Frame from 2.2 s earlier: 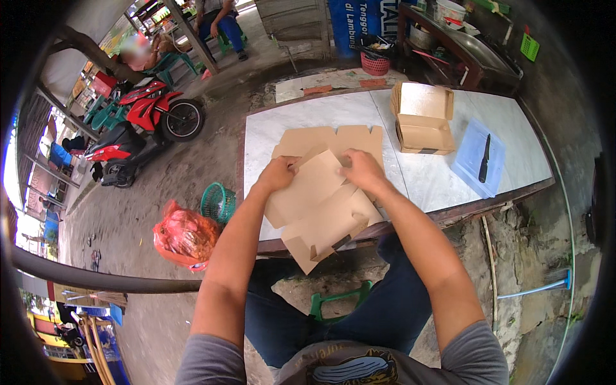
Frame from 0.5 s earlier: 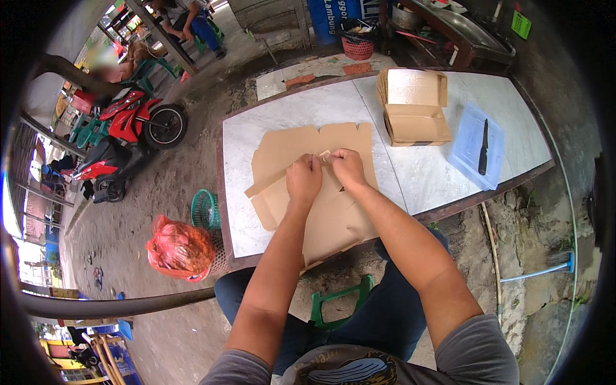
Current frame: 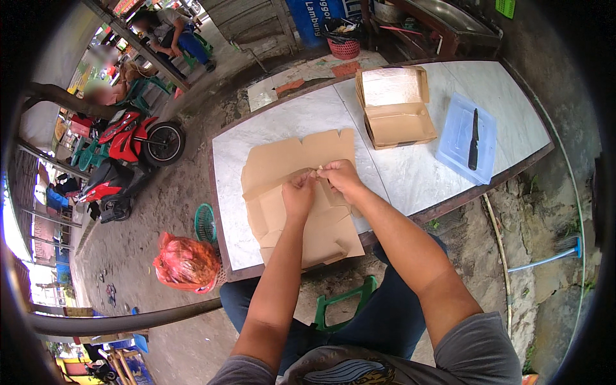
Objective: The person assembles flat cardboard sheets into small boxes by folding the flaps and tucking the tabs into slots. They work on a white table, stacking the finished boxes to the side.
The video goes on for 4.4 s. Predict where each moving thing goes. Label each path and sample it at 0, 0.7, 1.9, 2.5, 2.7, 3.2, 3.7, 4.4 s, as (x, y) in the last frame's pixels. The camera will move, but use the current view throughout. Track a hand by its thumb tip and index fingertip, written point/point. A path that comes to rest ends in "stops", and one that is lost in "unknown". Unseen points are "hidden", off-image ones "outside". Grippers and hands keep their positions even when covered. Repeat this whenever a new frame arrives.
partly folded brown cardboard box: (306, 214) (306, 214) (307, 215) (306, 219) (305, 218) (305, 216) (312, 220) (318, 220)
left hand: (312, 174)/(312, 177) (312, 181)/(308, 175) (317, 184)/(314, 173) (317, 187)/(317, 176) (317, 189)/(317, 179) (274, 201)/(262, 199) (275, 204)/(270, 200) (277, 206)/(276, 199)
right hand: (316, 170)/(319, 175) (314, 173)/(317, 177) (320, 169)/(322, 176) (319, 171)/(322, 172) (320, 171)/(322, 164) (301, 176)/(295, 162) (271, 190)/(276, 189) (275, 187)/(279, 190)

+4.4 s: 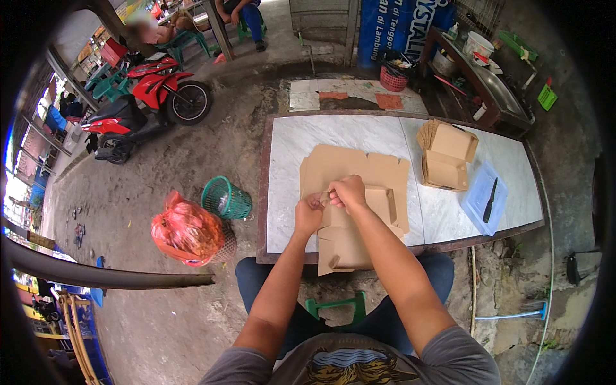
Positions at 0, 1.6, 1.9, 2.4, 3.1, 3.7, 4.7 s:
left hand: (323, 203)/(323, 197) (333, 196)/(336, 200) (333, 197)/(335, 202) (335, 199)/(335, 202) (332, 198)/(333, 201) stops
right hand: (331, 186)/(332, 190) (342, 197)/(339, 201) stops

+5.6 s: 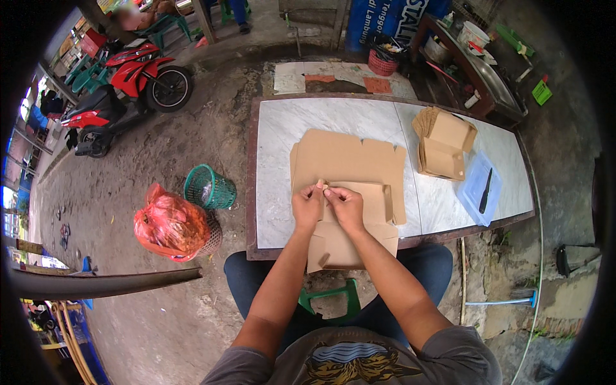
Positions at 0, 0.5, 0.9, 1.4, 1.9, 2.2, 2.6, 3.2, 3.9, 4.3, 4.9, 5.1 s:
partly folded brown cardboard box: (351, 223) (351, 223) (352, 223) (352, 223) (351, 222) (349, 224) (344, 201) (345, 196) (351, 197) (349, 199) (346, 204) (351, 212)
left hand: (320, 182)/(323, 188) (324, 183)/(325, 187) (324, 184)/(322, 188) (325, 192)/(322, 182) (325, 197)/(323, 182) (320, 193)/(320, 183) (300, 195)/(291, 189) (299, 193)/(291, 191) (347, 218)/(345, 201) (358, 215)/(352, 201) (364, 171)/(367, 161) (358, 170)/(364, 158)
right hand: (326, 191)/(326, 191) (326, 191)/(326, 192) (331, 187)/(329, 191) (331, 186)/(332, 186) (327, 190)/(324, 184) (345, 195)/(346, 185) (385, 197)/(398, 186) (381, 205)/(399, 199) (401, 195)/(405, 196) (395, 181)/(396, 174) (378, 184)/(379, 176) (376, 184)/(375, 177)

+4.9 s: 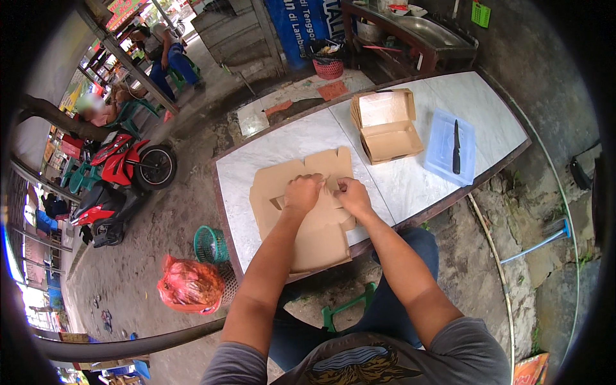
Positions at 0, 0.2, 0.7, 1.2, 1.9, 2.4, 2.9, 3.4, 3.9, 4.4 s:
partly folded brown cardboard box: (316, 221) (323, 227) (325, 232) (326, 233) (319, 234) (307, 216) (306, 215) (304, 212) stops
left hand: (321, 186)/(321, 175) (314, 187)/(315, 174) (319, 197)/(319, 181) (313, 204)/(311, 188) (353, 276)/(363, 280) (320, 246)/(337, 243) (291, 239)/(288, 236) (308, 252)/(301, 246) (315, 251)/(309, 249) (304, 250)/(295, 237)
right hand: (339, 192)/(339, 183) (337, 192)/(335, 186) (334, 187)/(331, 188) (353, 204)/(357, 199) (340, 203)/(344, 205) (343, 203)/(346, 206) (335, 238)/(326, 230) (322, 235)/(324, 232) (326, 240)/(326, 237) (330, 228)/(326, 226)

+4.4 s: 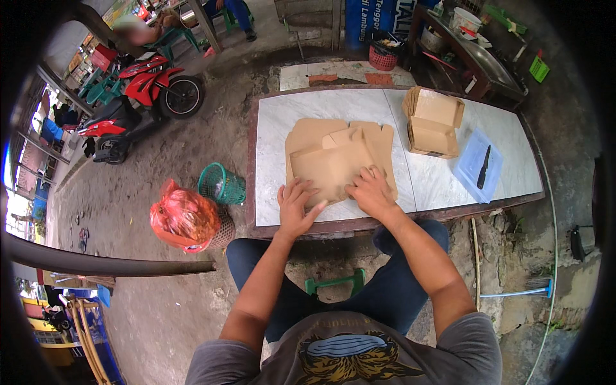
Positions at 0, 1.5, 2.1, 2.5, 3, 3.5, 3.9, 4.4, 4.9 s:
partly folded brown cardboard box: (334, 168) (326, 163) (333, 162) (323, 166) (313, 177) (309, 186) (303, 194) (306, 192) (309, 187)
left hand: (325, 207)/(319, 193) (357, 197)/(349, 187) (350, 192)/(349, 183) (341, 186)/(339, 184) (332, 187)/(331, 188) (335, 195)/(332, 194) (334, 198)/(333, 197) (338, 197)/(337, 196) (340, 189)/(336, 194)
right hand: (354, 194)/(351, 192) (339, 157)/(346, 139) (360, 141)/(361, 145) (339, 149)/(344, 138) (333, 199)/(344, 200) (343, 199)/(344, 203) (341, 197)/(340, 198) (349, 196)/(350, 199) (346, 195)/(349, 200)

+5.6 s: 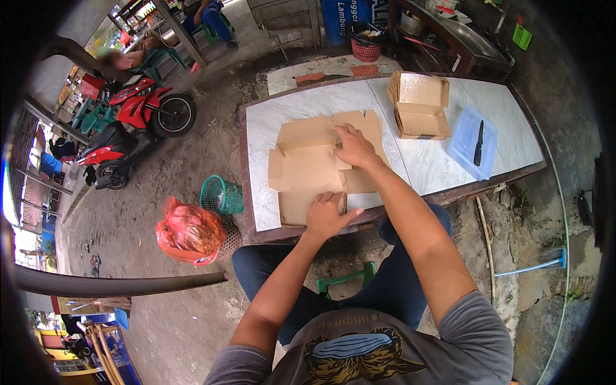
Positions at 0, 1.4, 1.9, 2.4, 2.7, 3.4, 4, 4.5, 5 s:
partly folded brown cardboard box: (309, 178) (324, 194) (322, 199) (324, 199) (323, 200) (319, 198) stops
left hand: (359, 210)/(341, 195) (334, 162)/(329, 148) (330, 160)/(328, 167) (331, 162)/(329, 168) (328, 163)/(325, 168) (318, 159)/(322, 163) stops
right hand: (337, 153)/(337, 127) (342, 153)/(340, 155) (337, 157)/(335, 159) (333, 157)/(333, 158) (330, 158)/(332, 161) (323, 157)/(325, 159) stops

